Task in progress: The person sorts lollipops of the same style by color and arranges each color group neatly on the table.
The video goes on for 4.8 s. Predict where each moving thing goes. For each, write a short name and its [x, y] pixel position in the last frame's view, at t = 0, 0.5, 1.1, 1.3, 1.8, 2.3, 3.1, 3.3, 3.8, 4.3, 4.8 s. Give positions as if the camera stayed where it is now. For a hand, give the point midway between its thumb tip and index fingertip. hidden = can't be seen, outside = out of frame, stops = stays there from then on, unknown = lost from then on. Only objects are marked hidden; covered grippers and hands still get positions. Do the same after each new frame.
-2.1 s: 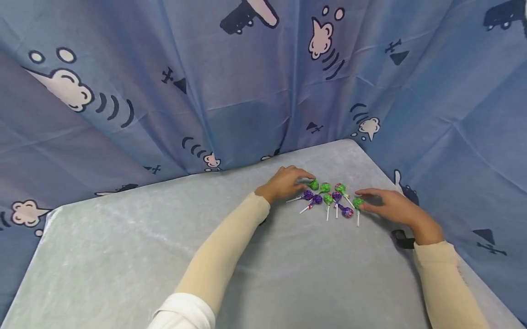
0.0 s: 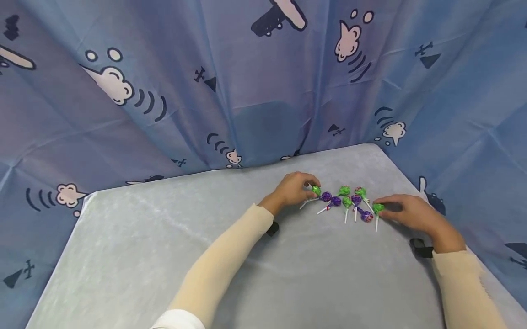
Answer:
green lollipop: [315, 193] [293, 199] [245, 200] [232, 203] [210, 211] [205, 216] stops
left hand: [327, 191] [305, 197] [257, 197] [244, 200] [222, 208] [217, 213] stops

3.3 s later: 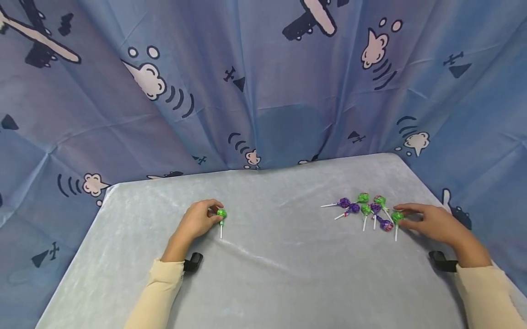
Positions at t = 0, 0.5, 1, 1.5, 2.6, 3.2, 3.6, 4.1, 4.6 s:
green lollipop: [397, 218] [397, 218] [397, 218] [397, 218] [343, 198] [307, 194] [283, 196] [254, 201] [239, 209]
right hand: [403, 216] [402, 216] [403, 217] [404, 217] [349, 195] [314, 191] [289, 193] [261, 198] [246, 206]

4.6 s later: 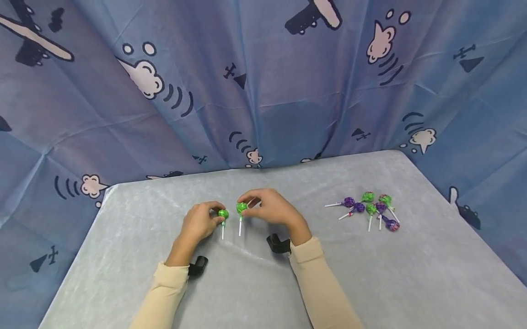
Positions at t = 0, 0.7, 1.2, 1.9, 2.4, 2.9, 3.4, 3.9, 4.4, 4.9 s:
right hand: [248, 207] [245, 213] [244, 213] [243, 213] [242, 212] [242, 213] [243, 213] [266, 204] [334, 187] [370, 185]

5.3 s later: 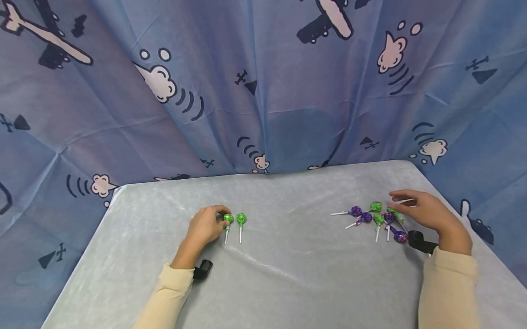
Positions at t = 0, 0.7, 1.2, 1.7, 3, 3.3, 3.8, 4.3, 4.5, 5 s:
green lollipop: [394, 211] [394, 211] [393, 211] [393, 210] [395, 206] [393, 205] [388, 205] [385, 203] [383, 203] [372, 200]
right hand: [397, 200] [400, 208] [399, 208] [398, 209] [399, 203] [397, 202] [392, 201] [389, 201] [387, 200] [377, 198]

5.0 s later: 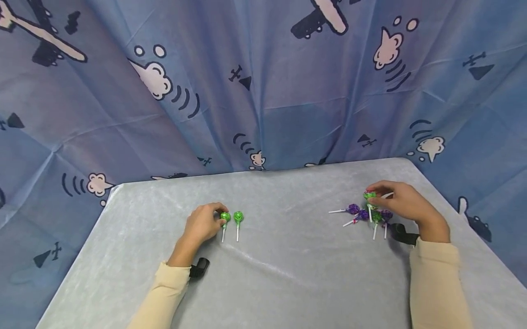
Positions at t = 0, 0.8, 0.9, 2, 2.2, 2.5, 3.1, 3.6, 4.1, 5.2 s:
green lollipop: [369, 197] [356, 194] [351, 195] [297, 191] [284, 195] [270, 203] [257, 213] [255, 217] stops
right hand: [374, 195] [361, 192] [357, 193] [304, 189] [292, 192] [277, 200] [265, 211] [261, 214] stops

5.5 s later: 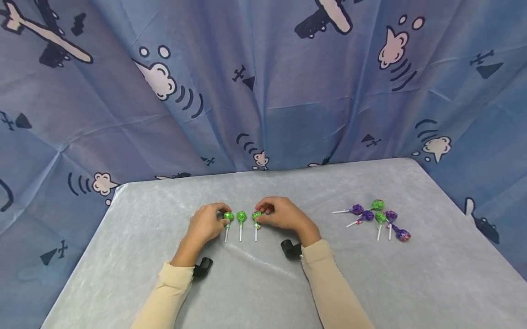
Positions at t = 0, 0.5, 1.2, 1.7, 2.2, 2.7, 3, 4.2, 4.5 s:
right hand: [265, 214] [289, 204] [356, 192] [385, 194] [385, 201] [383, 201] [384, 201] [384, 196] [385, 194]

